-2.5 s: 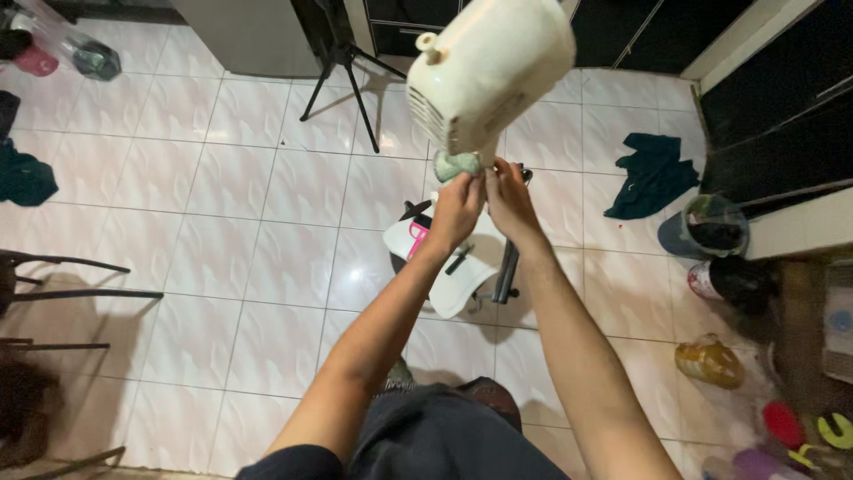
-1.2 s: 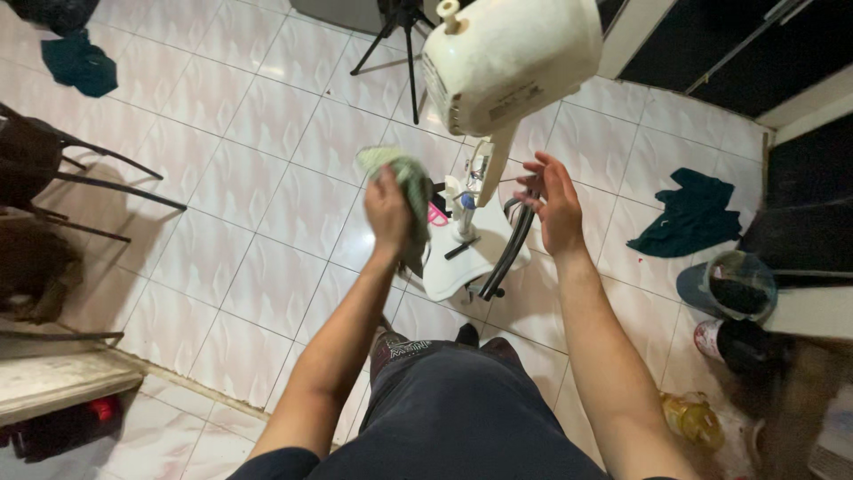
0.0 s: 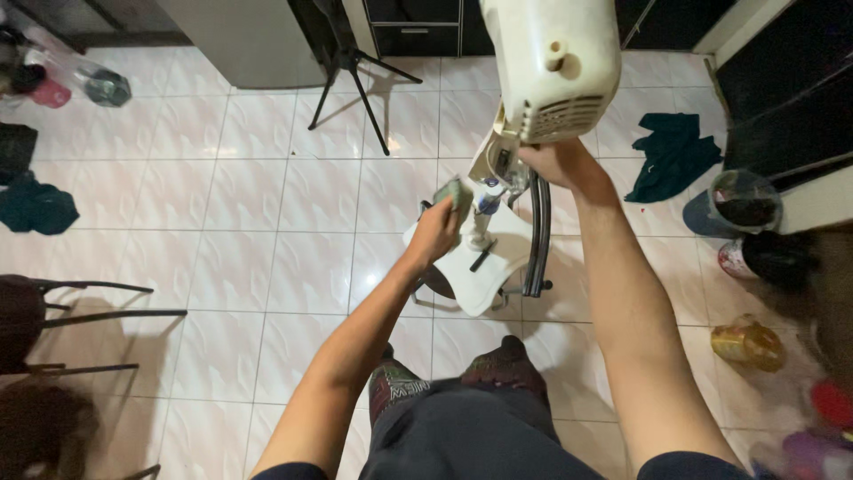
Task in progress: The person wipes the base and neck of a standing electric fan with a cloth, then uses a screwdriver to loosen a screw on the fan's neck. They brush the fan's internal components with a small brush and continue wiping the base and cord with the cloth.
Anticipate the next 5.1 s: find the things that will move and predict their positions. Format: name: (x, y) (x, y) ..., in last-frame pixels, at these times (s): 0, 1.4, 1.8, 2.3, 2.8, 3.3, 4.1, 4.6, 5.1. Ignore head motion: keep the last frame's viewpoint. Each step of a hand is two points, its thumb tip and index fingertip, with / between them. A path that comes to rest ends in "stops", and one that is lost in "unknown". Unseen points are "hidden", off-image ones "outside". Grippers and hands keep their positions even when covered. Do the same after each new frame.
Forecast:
light green cloth: (454, 199) (503, 157) (542, 176) (498, 161) (537, 170) (511, 158) (536, 172) (549, 182) (510, 141)
cream standing fan: (540, 93) (538, 80) (538, 80) (535, 78) (537, 75) (538, 85) (543, 86) (549, 91) (537, 91)
left hand: (455, 211)/(464, 198) (502, 166)/(511, 151) (439, 177)/(453, 171) (487, 138)/(500, 128) (486, 136)/(497, 125) (486, 136)/(498, 126) (484, 140)/(494, 128) stops
right hand: (507, 147)/(509, 123) (510, 216)/(528, 171) (565, 190)/(590, 171) (520, 169)/(521, 167) (548, 188)/(550, 175) (522, 177)/(521, 168) (539, 191)/(538, 174) (570, 165)/(560, 172) (517, 155)/(515, 144)

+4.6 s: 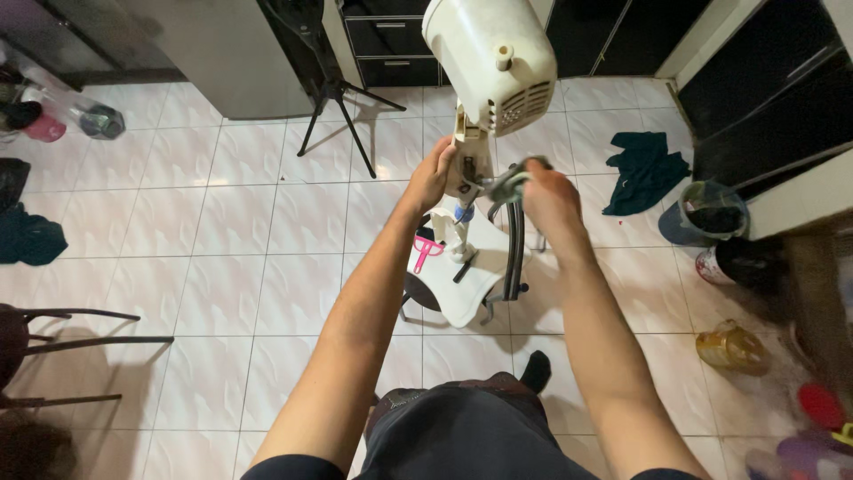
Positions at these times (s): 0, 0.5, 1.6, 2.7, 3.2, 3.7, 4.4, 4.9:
light green cloth: (512, 183) (476, 148) (543, 148) (430, 257) (447, 221) (447, 213) (428, 226) (448, 214)
cream plastic fan neck cover: (443, 225) (443, 225) (443, 225) (433, 269) (431, 271) (423, 270) (427, 259) (424, 259)
left hand: (450, 145)/(459, 137) (447, 149)/(459, 140) (416, 191)/(421, 180) (405, 255)/(428, 261) (406, 249)/(441, 254) (407, 246)/(440, 252) (402, 243)/(429, 250) (404, 243)/(436, 252)
right hand: (528, 166)/(521, 174) (482, 160)/(481, 151) (540, 171)/(543, 149) (433, 296)/(425, 291) (438, 254)/(433, 255) (451, 242)/(441, 225) (427, 257)/(421, 253) (459, 229)/(450, 210)

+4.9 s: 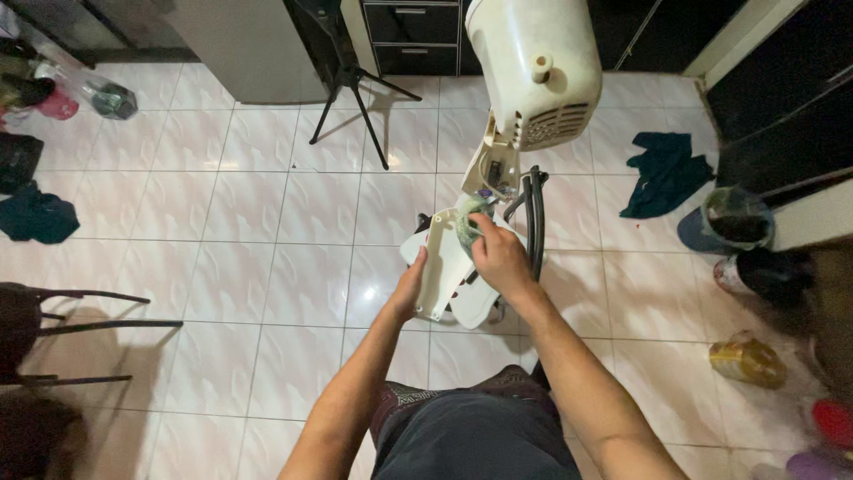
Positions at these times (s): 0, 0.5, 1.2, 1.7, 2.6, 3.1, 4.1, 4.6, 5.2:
light green cloth: (469, 221) (446, 276) (459, 259) (444, 298) (496, 297) (430, 313) (453, 245) (466, 239) (488, 287)
cream plastic fan neck cover: (443, 267) (452, 260) (443, 277) (452, 271) (445, 274) (456, 259) (437, 287) (441, 270) (443, 277)
left hand: (422, 248)/(453, 258) (423, 251)/(453, 260) (420, 261)/(453, 265) (420, 265)/(450, 270) (421, 262)/(449, 267) (451, 270)/(453, 279) (448, 277)/(453, 270) (424, 276)/(436, 262) (421, 270)/(444, 277)
right hand: (480, 238)/(471, 218) (463, 276)/(450, 272) (475, 254)/(469, 241) (446, 331)/(434, 325) (517, 266)/(503, 264) (445, 331)/(436, 305) (456, 285)/(451, 262) (464, 264)/(459, 241) (510, 258)/(498, 253)

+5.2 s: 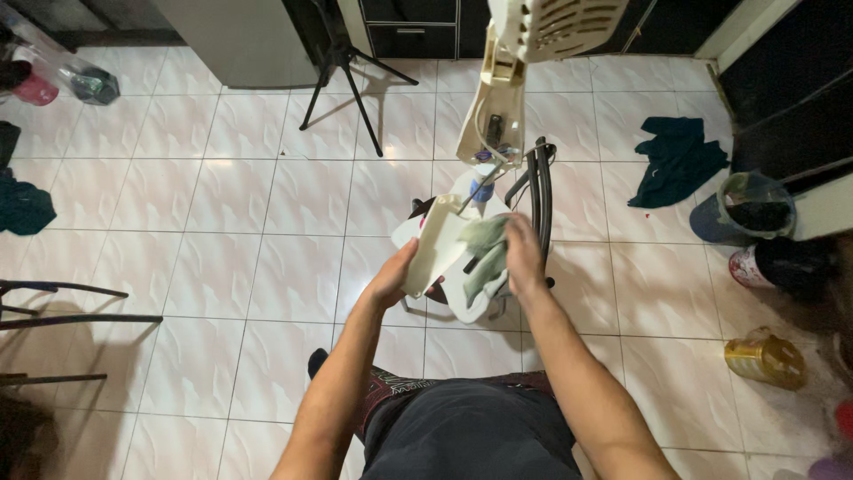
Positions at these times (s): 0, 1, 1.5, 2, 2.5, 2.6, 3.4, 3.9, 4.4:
light green cloth: (485, 256) (558, 175) (532, 176) (485, 314) (484, 320) (478, 317) (443, 303) (410, 302) (431, 264)
cream plastic fan neck cover: (437, 245) (454, 184) (447, 203) (466, 250) (474, 258) (470, 256) (435, 240) (431, 230) (424, 233)
grey power cord: (477, 188) (530, 150) (515, 151) (488, 188) (435, 186) (435, 148) (296, 202) (270, 205) (265, 233)
left hand: (413, 238)/(439, 247) (401, 225)/(427, 229) (397, 238)/(424, 237) (429, 236)/(446, 232) (429, 163)/(412, 171) (418, 148)/(404, 154) (205, 195)/(208, 193) (198, 238)/(219, 252) (208, 252)/(233, 261)
right hand: (509, 224)/(496, 219) (571, 139)/(568, 133) (542, 133)/(539, 132) (487, 249)/(482, 233) (491, 251)/(484, 237) (490, 249)/(484, 234) (464, 247)/(460, 237) (422, 269)/(414, 269) (451, 254)/(460, 234)

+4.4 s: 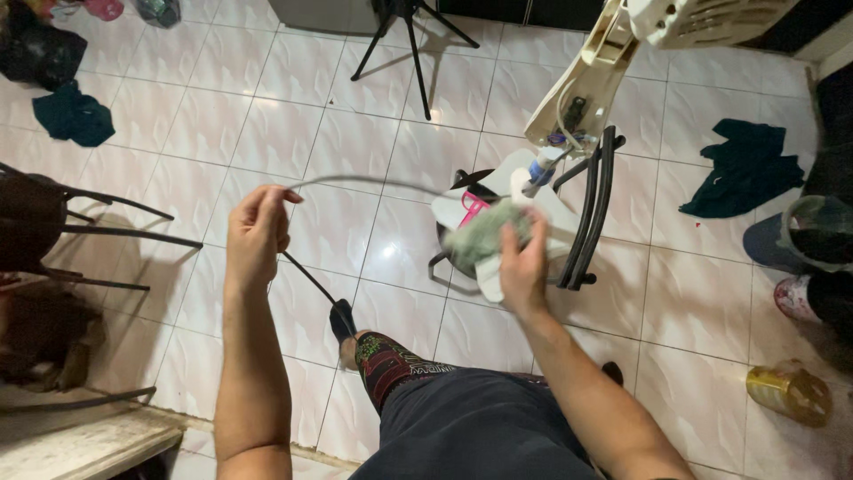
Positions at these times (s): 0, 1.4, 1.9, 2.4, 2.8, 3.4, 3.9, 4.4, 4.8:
light green cloth: (484, 235) (450, 189) (353, 174) (459, 190) (395, 204) (439, 172) (461, 183) (394, 141) (462, 152)
grey power cord: (333, 179) (328, 151) (329, 146) (309, 165) (361, 259) (429, 136) (430, 140) (392, 216) (429, 169)
left hand: (274, 189)/(295, 202) (255, 146)/(281, 160) (313, 178)/(322, 196) (232, 169)/(249, 188) (384, 167)/(375, 193) (399, 162)/(407, 178) (395, 133)/(398, 164) (404, 140)/(400, 160) (409, 176)/(386, 208)
right hand: (506, 228)/(519, 209) (459, 189)/(448, 175) (360, 167)/(360, 142) (460, 188)/(450, 171) (408, 199)/(400, 166) (462, 157)/(457, 140) (476, 168)/(474, 152) (424, 172)/(417, 135) (484, 164)/(482, 144)

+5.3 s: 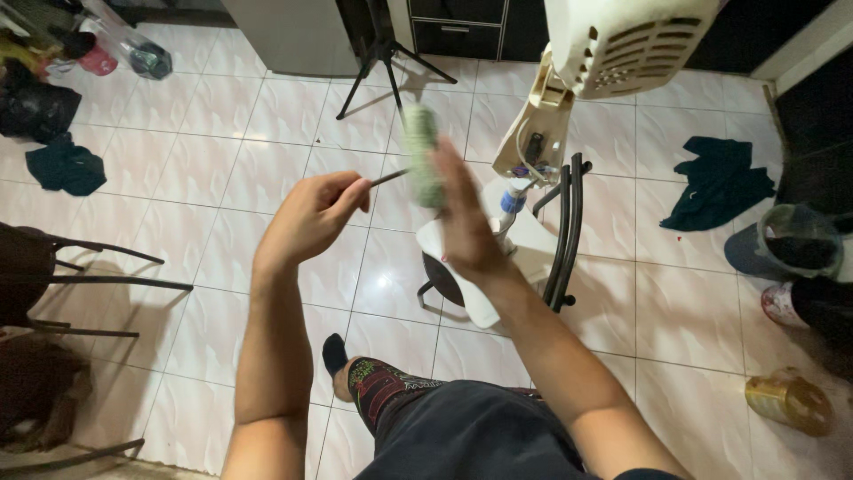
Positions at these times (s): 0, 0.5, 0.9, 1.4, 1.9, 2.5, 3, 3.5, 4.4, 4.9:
light green cloth: (422, 157) (480, 209) (417, 196) (439, 210) (437, 190) (376, 177) (479, 183) (510, 227) (458, 195) (473, 286)
grey power cord: (386, 177) (401, 182) (381, 285) (391, 154) (405, 180) (354, 290) (396, 170) (361, 146) (363, 177) (430, 319)
left hand: (365, 185)/(359, 210) (374, 186)/(367, 212) (423, 200)/(420, 207) (347, 185)/(362, 207) (392, 185)/(399, 212) (402, 193)/(403, 203) (365, 174)/(373, 204) (300, 156)/(321, 184) (311, 213)/(328, 230) (408, 261)/(422, 268)
right hand: (437, 203)/(444, 156) (485, 209)/(486, 186) (433, 209)/(423, 181) (450, 208)/(444, 194) (450, 199)/(440, 183) (430, 202)/(409, 167) (488, 189)/(481, 172) (538, 224)/(530, 209) (473, 197)/(469, 189) (483, 275)/(479, 259)

